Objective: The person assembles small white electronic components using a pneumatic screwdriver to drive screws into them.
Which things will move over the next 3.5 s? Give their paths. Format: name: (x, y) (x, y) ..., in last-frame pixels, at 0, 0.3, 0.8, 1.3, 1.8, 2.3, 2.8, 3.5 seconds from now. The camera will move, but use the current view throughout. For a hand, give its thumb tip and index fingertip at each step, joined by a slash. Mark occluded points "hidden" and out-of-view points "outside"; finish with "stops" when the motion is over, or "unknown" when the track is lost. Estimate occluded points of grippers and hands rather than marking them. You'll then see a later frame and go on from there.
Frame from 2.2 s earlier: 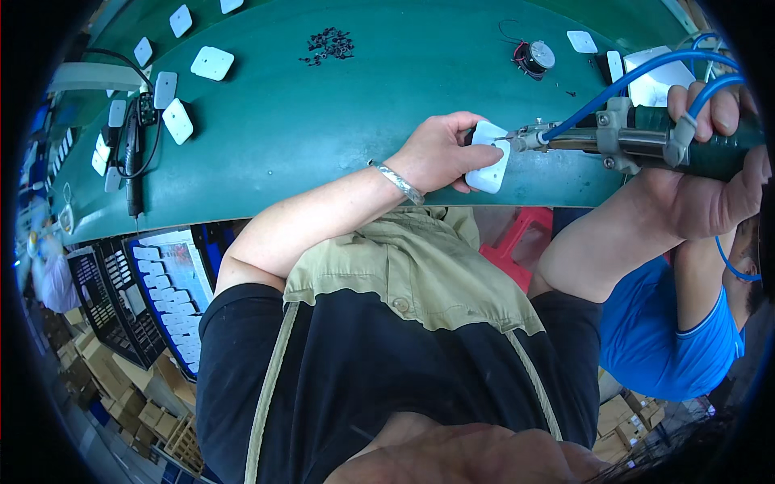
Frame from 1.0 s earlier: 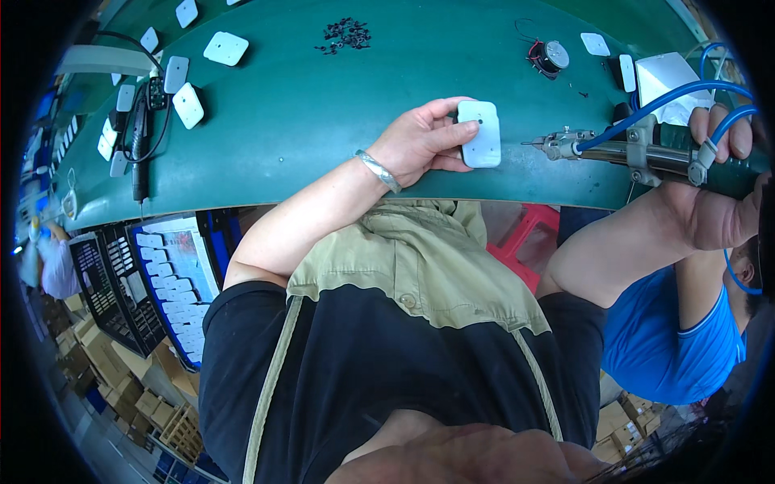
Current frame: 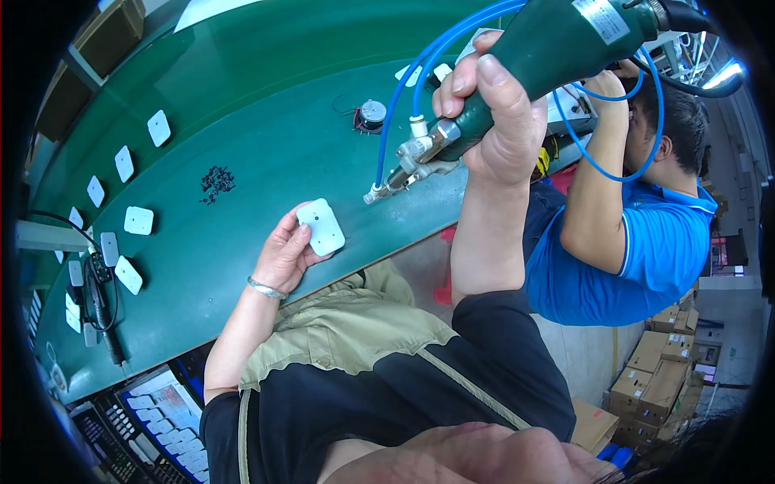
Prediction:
green pneumatic screwdriver: (496, 97) (472, 119) (449, 125) (455, 134) (452, 141) (455, 147) (462, 145) (448, 151)
white-faced electronic component: (321, 226) (335, 223) (337, 221) (321, 210) (298, 211) stops
left hand: (312, 226)/(320, 206) (325, 219)/(334, 200) (328, 216)/(335, 197) (320, 214)/(310, 187) (369, 221)/(373, 213) (360, 215)/(376, 219) (362, 208)/(379, 220) (366, 204)/(381, 213)
right hand: (488, 65)/(481, 37) (535, 54)/(495, 31) (547, 48)/(482, 50) (546, 59)/(487, 47) (555, 63)/(493, 45) (558, 67)/(496, 45) (567, 65)/(511, 37) (547, 49)/(481, 18)

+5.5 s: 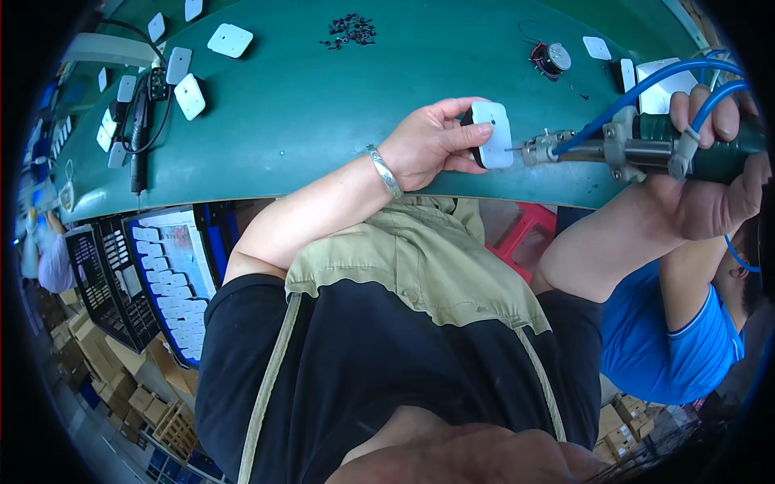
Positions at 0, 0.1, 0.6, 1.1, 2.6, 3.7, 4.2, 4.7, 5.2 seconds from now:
green pneumatic screwdriver: (660, 149) (659, 136) (672, 148) (672, 154) (671, 127) (659, 107) (663, 141) (662, 126) (656, 110)
white-faced electronic component: (490, 134) (483, 122) (488, 127) (498, 129) outside outside stops
white-faced electronic component: (190, 97) (190, 97) (190, 97) (190, 97) (190, 97) (327, 109) (452, 120) (435, 121) (262, 136)
left hand: (493, 125)/(502, 111) (481, 118)/(488, 100) (492, 122)/(497, 104) (500, 123)/(506, 107) outside (324, 100)/(328, 71) (459, 110)/(465, 90) (433, 112)/(442, 87) (247, 128)/(245, 105)
right hand: (698, 244)/(705, 233) (694, 245)/(700, 236) (683, 260)/(685, 255) (716, 250)/(718, 253) (755, 164)/(743, 104) unknown

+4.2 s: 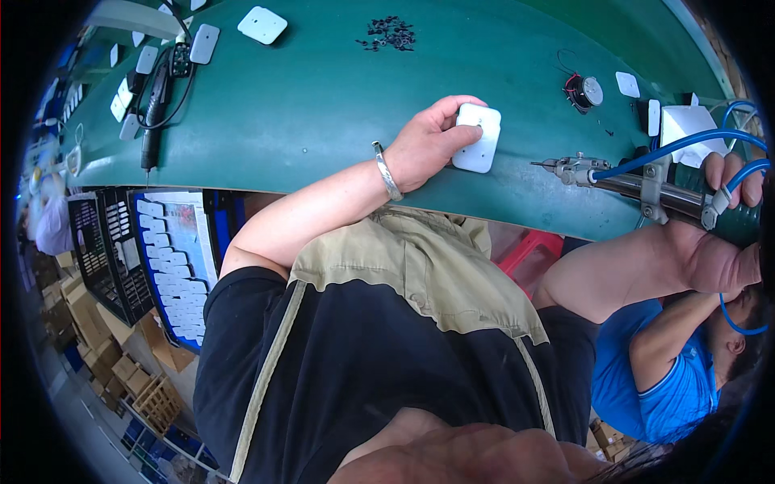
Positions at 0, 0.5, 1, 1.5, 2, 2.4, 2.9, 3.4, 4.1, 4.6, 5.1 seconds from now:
green pneumatic screwdriver: (678, 198) (681, 188) (675, 160) (689, 150) (688, 150) (679, 145) (673, 147) (676, 138) hidden hidden hidden
white-faced electronic component: (476, 138) (459, 137) (282, 130) (128, 162) (117, 147) stops
white-faced electronic component: (203, 44) (203, 44) (203, 44) (203, 44) (203, 44) (211, 38) (214, 43) (207, 73) (152, 65) (139, 97) (139, 97)
left hand: (486, 131)/(494, 111) (460, 130)/(472, 105) (267, 121)/(267, 96) (125, 156)/(124, 166) (107, 129)/(100, 134) (214, 34)/(204, 26) (213, 37)/(209, 24) (200, 69)/(203, 53) (146, 75)/(140, 69) (161, 240)/(153, 243) (200, 254)/(191, 253)

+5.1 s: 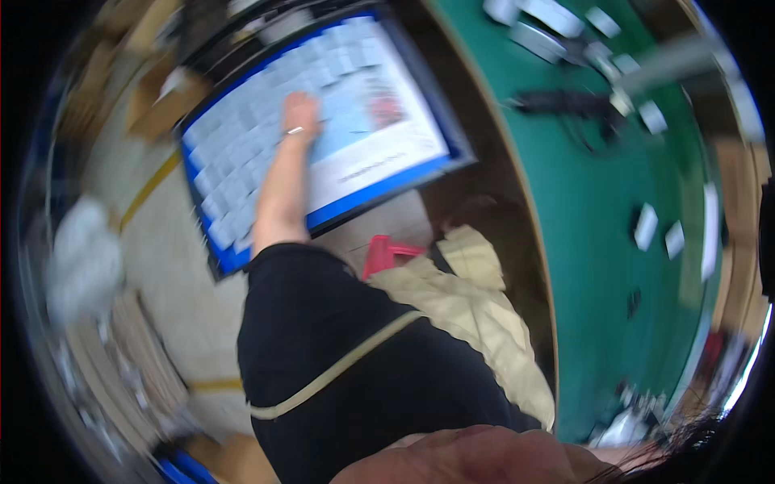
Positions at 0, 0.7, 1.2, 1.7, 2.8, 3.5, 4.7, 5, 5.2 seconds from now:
green pneumatic screwdriver: hidden (661, 426) (662, 424) (666, 424) (660, 428) (650, 436) (646, 463) (640, 451) (642, 447)
white-faced electronic component: hidden (604, 335) (603, 333) (603, 356) (609, 347) (614, 361) (604, 354) (603, 365) (602, 370)
left hand: (323, 122)/(319, 107) (587, 335)/(610, 340) (599, 337)/(618, 323) (606, 366)/(612, 351) (610, 358)/(617, 343) (622, 362)/(620, 352) (609, 357)/(611, 346) (609, 369)/(610, 354) (609, 373)/(609, 361)
right hand: (711, 395)/(711, 386) (685, 448)/(689, 439) (687, 453)/(691, 443) (690, 457)/(694, 446) (687, 460)/(693, 449) (679, 461)/(687, 449) (658, 462)/(664, 458) (658, 469)/(666, 460) (661, 469)/(664, 458)

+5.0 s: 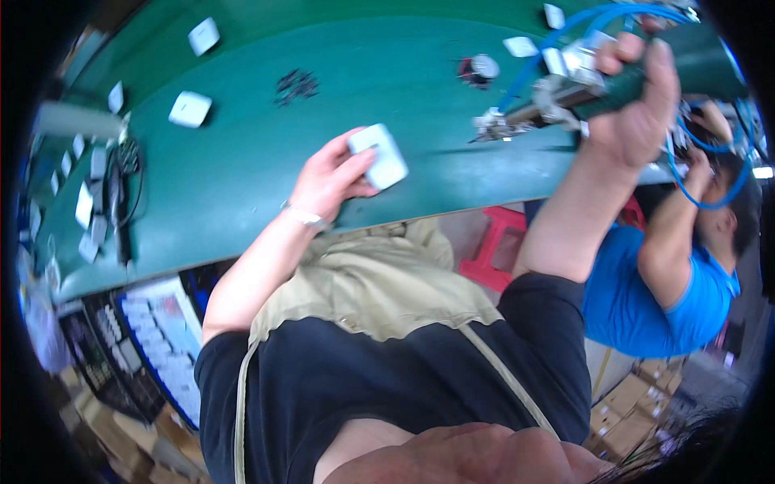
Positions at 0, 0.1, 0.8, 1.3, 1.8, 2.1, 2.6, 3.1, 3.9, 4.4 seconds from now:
green pneumatic screwdriver: (587, 94) (572, 90) (567, 99) (562, 88) (564, 97) (566, 100) (562, 100) (539, 107) (571, 127) hidden
white-faced electronic component: (378, 156) (386, 154) (403, 143) (360, 136) (401, 143) (405, 142) (401, 142) (405, 149) outside (139, 166)
left hand: (376, 153)/(374, 135) (389, 148)/(390, 133) (407, 136)/(414, 130) (373, 130)/(368, 117) (410, 136)/(412, 125) (412, 135)/(414, 125) (409, 132)/(412, 124) (413, 141)/(411, 126) outside (172, 234)/(158, 237)
right hand: (667, 57)/(646, 26) (669, 47)/(633, 31) (673, 63)/(646, 24) (668, 55)/(639, 17) (668, 59)/(639, 23) (674, 61)/(643, 21) (675, 55)/(646, 17) (672, 32)/outside outside outside

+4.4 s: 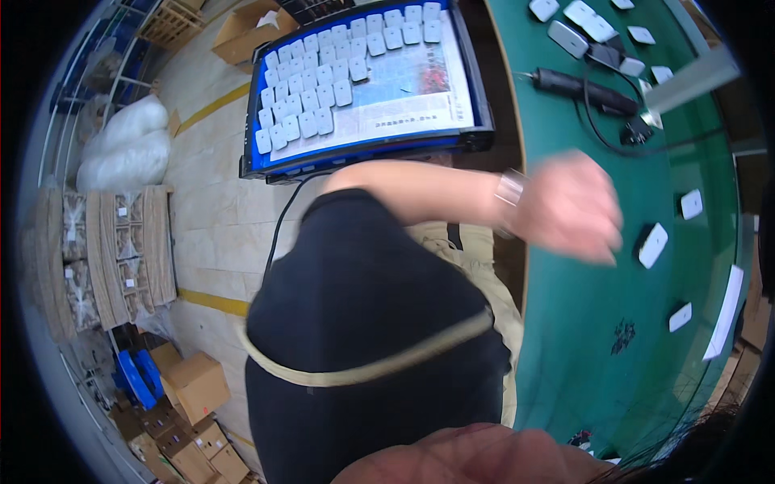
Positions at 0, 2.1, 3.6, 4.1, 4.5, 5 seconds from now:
white-faced electronic component: hidden (567, 375) (569, 393) (569, 408) (566, 414) (569, 401)
left hand: (607, 255)/(614, 244) (563, 381)/(587, 373) (575, 404)/(582, 395) (576, 416)/(581, 406) (574, 420)/(580, 412) (578, 408)/(580, 398)

